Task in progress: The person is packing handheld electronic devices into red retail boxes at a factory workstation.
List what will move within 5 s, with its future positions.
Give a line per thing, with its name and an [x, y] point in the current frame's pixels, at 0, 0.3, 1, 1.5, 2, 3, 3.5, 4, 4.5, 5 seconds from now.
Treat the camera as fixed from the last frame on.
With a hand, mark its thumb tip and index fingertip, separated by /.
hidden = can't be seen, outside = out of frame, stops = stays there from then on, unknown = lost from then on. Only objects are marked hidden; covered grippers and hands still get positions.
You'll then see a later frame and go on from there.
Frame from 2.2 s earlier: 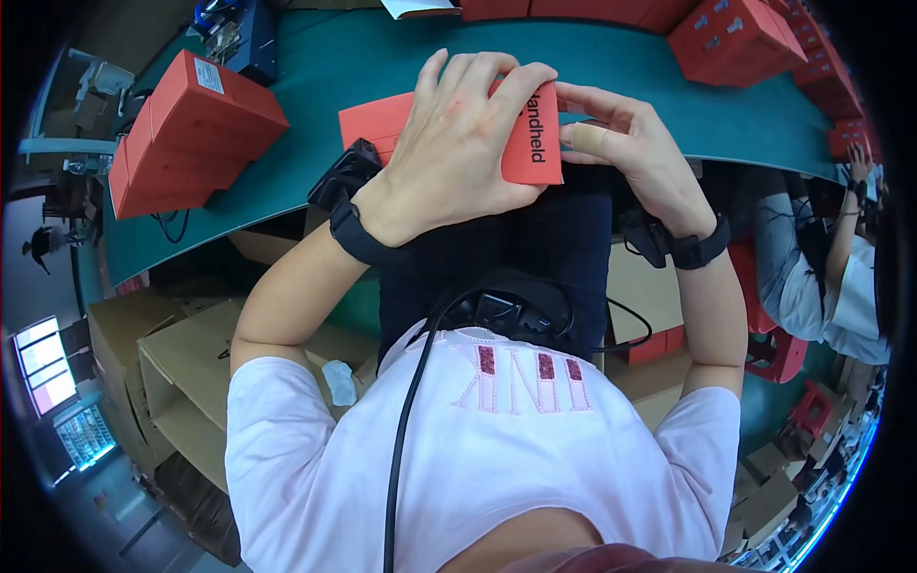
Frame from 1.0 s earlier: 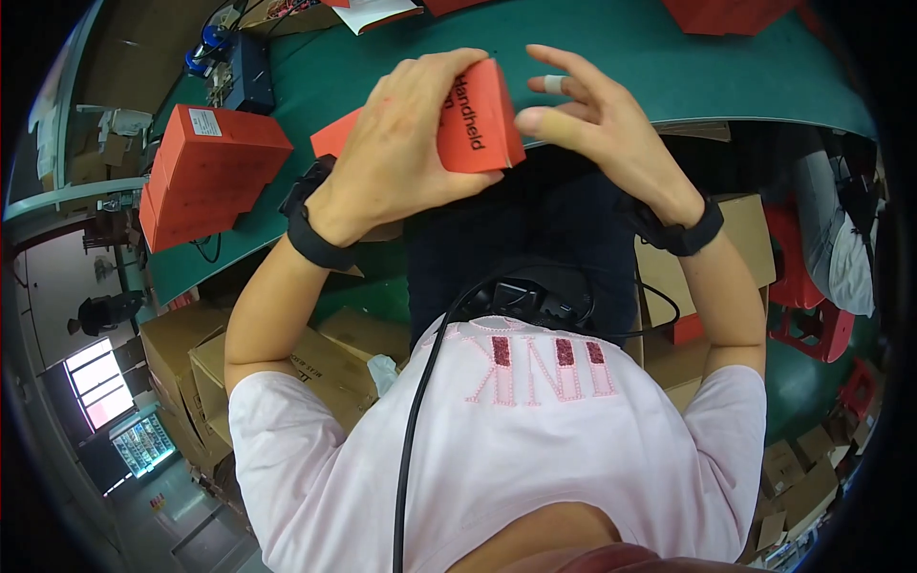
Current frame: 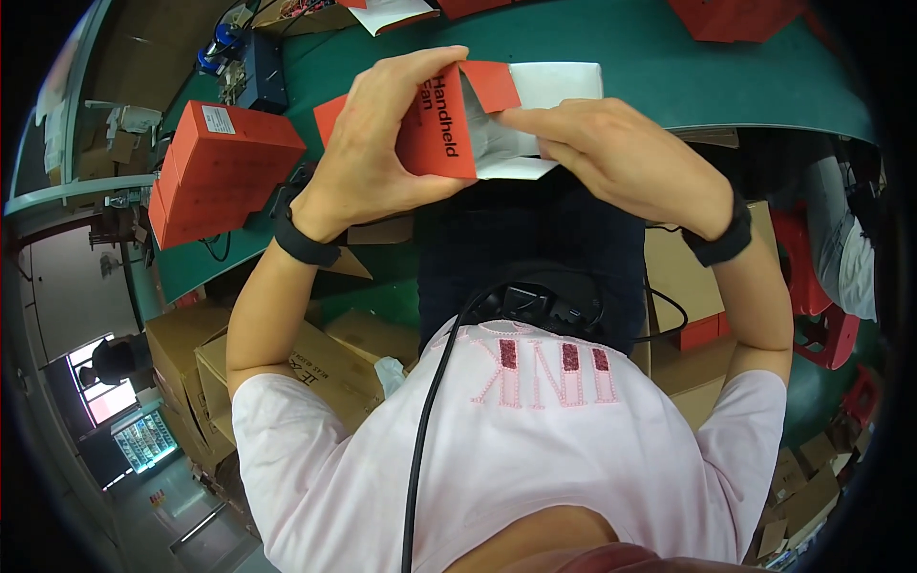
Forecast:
red Handheld Fan box: [415, 126] [421, 126] [365, 119] [316, 140] stops
clear plastic tray: [490, 132] [494, 121] [508, 85] [519, 92] [420, 63] [511, 64] [377, 98] stops
gray handheld fan in white sleeve: hidden hidden [503, 79] [513, 82] [527, 55] outside [445, 64] [451, 59] [460, 79] [480, 75]
left hand: [454, 168]/[459, 54] [462, 174]/[470, 58] [430, 146]/[411, 47] [496, 118]/[479, 41] [531, 61]/[519, 7] outside [316, 18]/outside [301, 17]/outside [263, 22]/outside outside
right hand: [553, 154]/[503, 119] [502, 145]/[485, 81] [625, 48]/[608, 11] [530, 55]/[528, 40] [512, 18]/[521, 15] [550, 99]/outside [545, 156]/[540, 113] [472, 136]/[487, 85] [525, 132]/[495, 125] [533, 128]/[503, 107]

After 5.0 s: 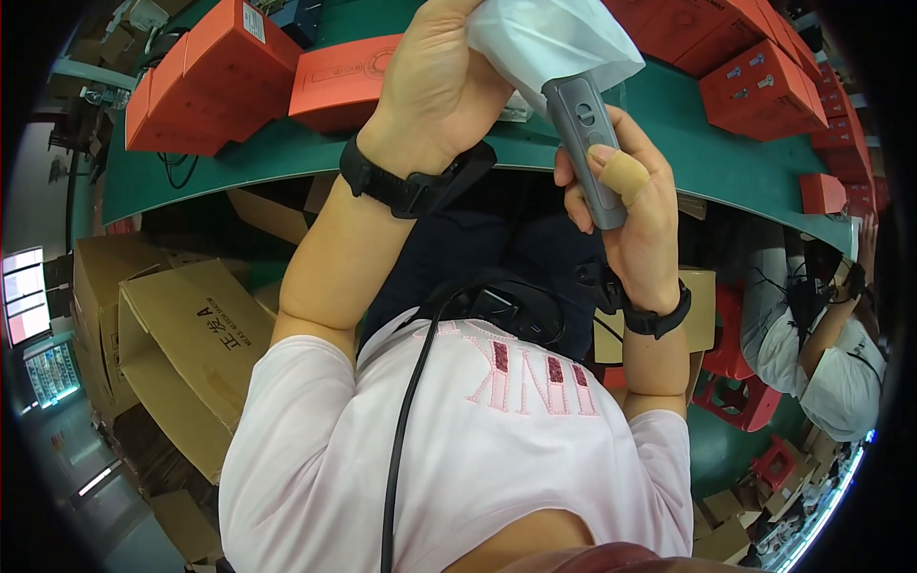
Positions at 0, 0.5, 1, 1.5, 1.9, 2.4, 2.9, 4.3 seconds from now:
red Handheld Fan box: [358, 86] [358, 86] [358, 86] [358, 86] [358, 86] [358, 86] [370, 76] [546, 36]
clear plastic tray: [516, 107] [516, 107] [516, 107] [516, 107] [516, 107] [516, 107] [511, 77] [528, 31]
gray handheld fan in white sleeve: [570, 86] [583, 69] [613, 77] [615, 95] [623, 65] [609, 236] [507, 68] hidden
left hand: outside outside [600, 49]/[610, 46] [634, 70]/[647, 82] [640, 77]/[631, 60] [549, 186]/[578, 154] [473, 113]/outside [580, 87]/outside
right hand: [597, 147]/[560, 119] [601, 156]/[582, 100] [654, 157]/[678, 117] [681, 160]/[676, 118] [607, 174]/[612, 153] [603, 258]/[572, 178] [536, 99]/[511, 55] [586, 17]/outside

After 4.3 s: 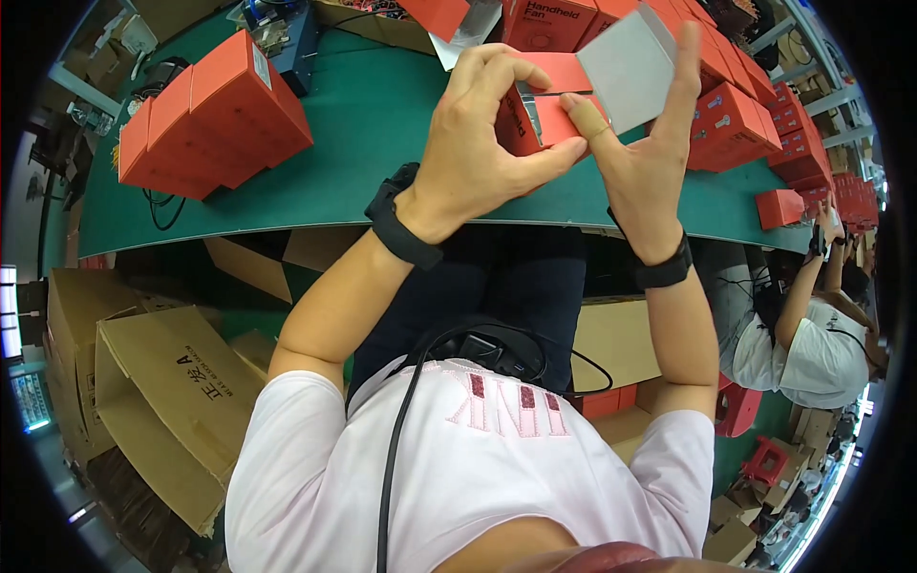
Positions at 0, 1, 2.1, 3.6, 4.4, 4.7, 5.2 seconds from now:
red Handheld Fan box: [545, 112] [548, 123] [691, 116] stops
red Handheld Fan box: [258, 97] [258, 97] [232, 105] [486, 187] [553, 162] [544, 158] [565, 163]
clear plastic tray: hidden hidden hidden hidden hidden [605, 177] [641, 172]
left hand: [565, 152]/[542, 70] [576, 187]/[507, 81] [407, 234]/[371, 176] [529, 221]/[567, 152] [548, 208]/[581, 97] [545, 207]/[549, 86] [545, 203]/[591, 113]
right hand: [577, 92]/[684, 27] [530, 168]/[543, 82] [256, 91]/[222, 23] [557, 199]/[552, 145] [626, 207]/[600, 163] [620, 196]/[608, 183] [597, 187]/[609, 110]

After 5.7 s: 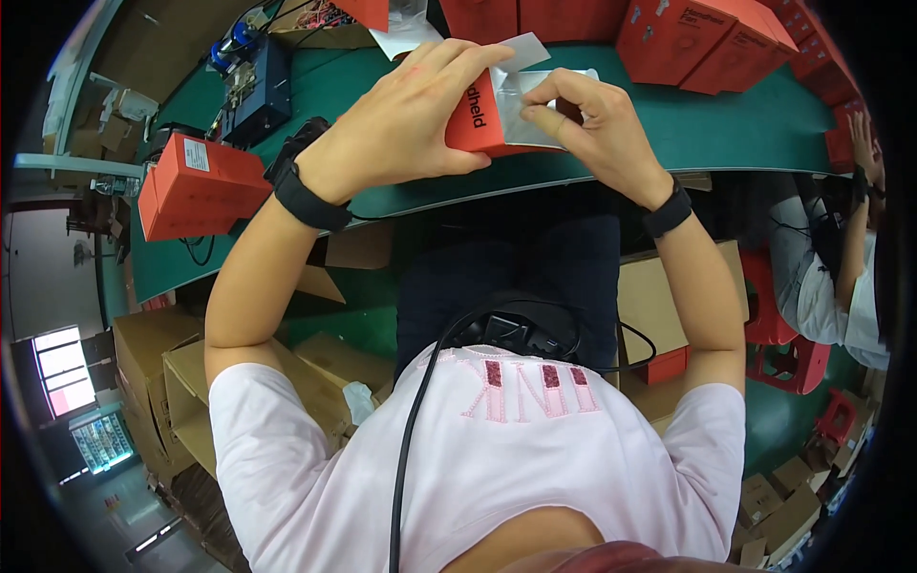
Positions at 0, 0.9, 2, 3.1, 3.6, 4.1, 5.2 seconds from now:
red Handheld Fan box: [451, 117] [352, 152] stops
clear plastic tray: [524, 107] [475, 134] stops
gray handheld fan in white sleeve: hidden [511, 91] [442, 35] [479, 88] [505, 92] [518, 76] [548, 74]
left hand: [473, 147]/[514, 45] [507, 129]/[493, 63] outside [378, 18]/[422, 1] outside [428, 3]/outside [496, 46]/[538, 31]
right hand: [535, 115]/[532, 100] [543, 25]/[546, 28] [584, 73]/[586, 41] [533, 140]/[518, 102] [549, 143]/[543, 88] [569, 124]/[570, 59] [689, 123]/[646, 103]

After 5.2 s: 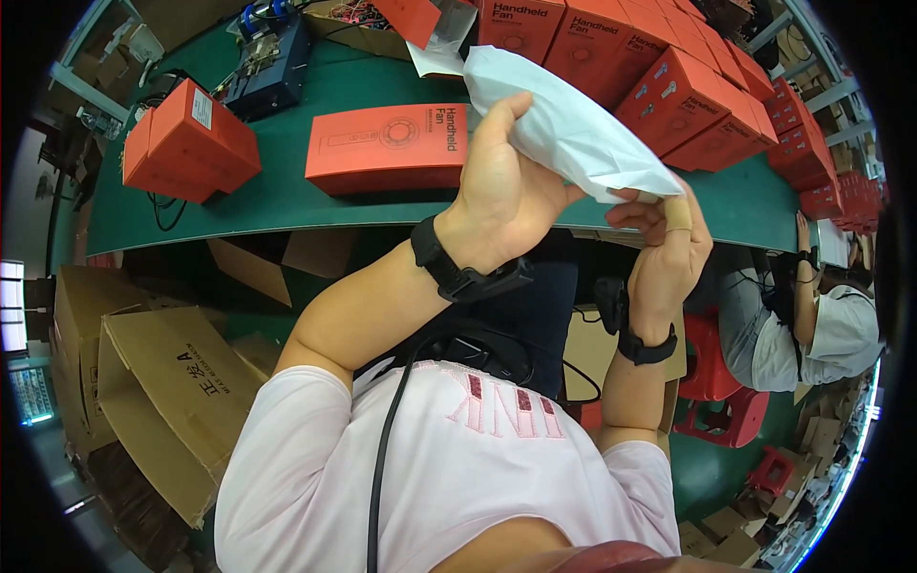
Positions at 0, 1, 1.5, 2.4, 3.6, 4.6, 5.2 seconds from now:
red Handheld Fan box: [390, 146] [390, 146] [402, 144] [401, 148] [540, 120] [555, 118] [557, 117]
clear plastic tray: [512, 164] [512, 164] [512, 164] [506, 148] [582, 36] [565, 18] [563, 71]
gray handheld fan in white sleeve: [570, 129] [581, 336] [554, 140] [504, 149] [573, 50] [552, 29] hidden
left hand: [541, 94]/[573, 91] [542, 336]/[562, 298] [448, 185]/[456, 84] [455, 187]/[460, 102] [603, 122]/outside [577, 39]/outside [560, 134]/[554, 38]
right hand: [675, 194]/[642, 172] [615, 293]/[554, 279] [588, 172]/[558, 123] [531, 165]/[517, 130] [633, 98]/[643, 15] [656, 96]/[671, 52] [616, 137]/[670, 52]

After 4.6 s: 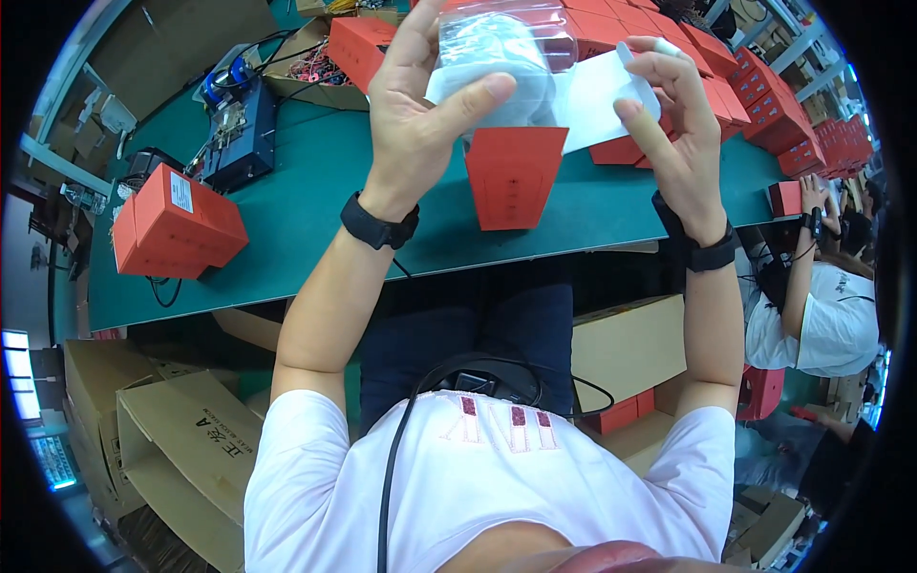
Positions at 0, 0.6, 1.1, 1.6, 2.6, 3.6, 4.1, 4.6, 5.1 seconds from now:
red Handheld Fan box: [513, 165] [515, 161] [521, 162] [513, 143] [594, 106] [577, 159] stops
red Handheld Fan box: [189, 215] [189, 215] [189, 215] [189, 215] [189, 215] [428, 217] [412, 227] [402, 253] [401, 257]
clear plastic tray: [504, 60] [516, 108] hidden hidden hidden hidden hidden hidden hidden
left hand: [520, 82]/outside [523, 174]/[501, 74] [547, 197]/[521, 120] [544, 191]/[476, 96] [210, 249]/[132, 264] [478, 256]/[492, 157] [485, 266]/[494, 192] [473, 289]/[505, 230] [471, 289]/[503, 229]
right hand: [612, 116]/[620, 65] [578, 166]/[619, 67] [532, 184]/[566, 85] [508, 170]/[501, 101] [638, 99]/[608, 41] [509, 221]/[498, 188] [506, 230]/[492, 206] [495, 271]/[493, 218] [495, 268]/[482, 231]

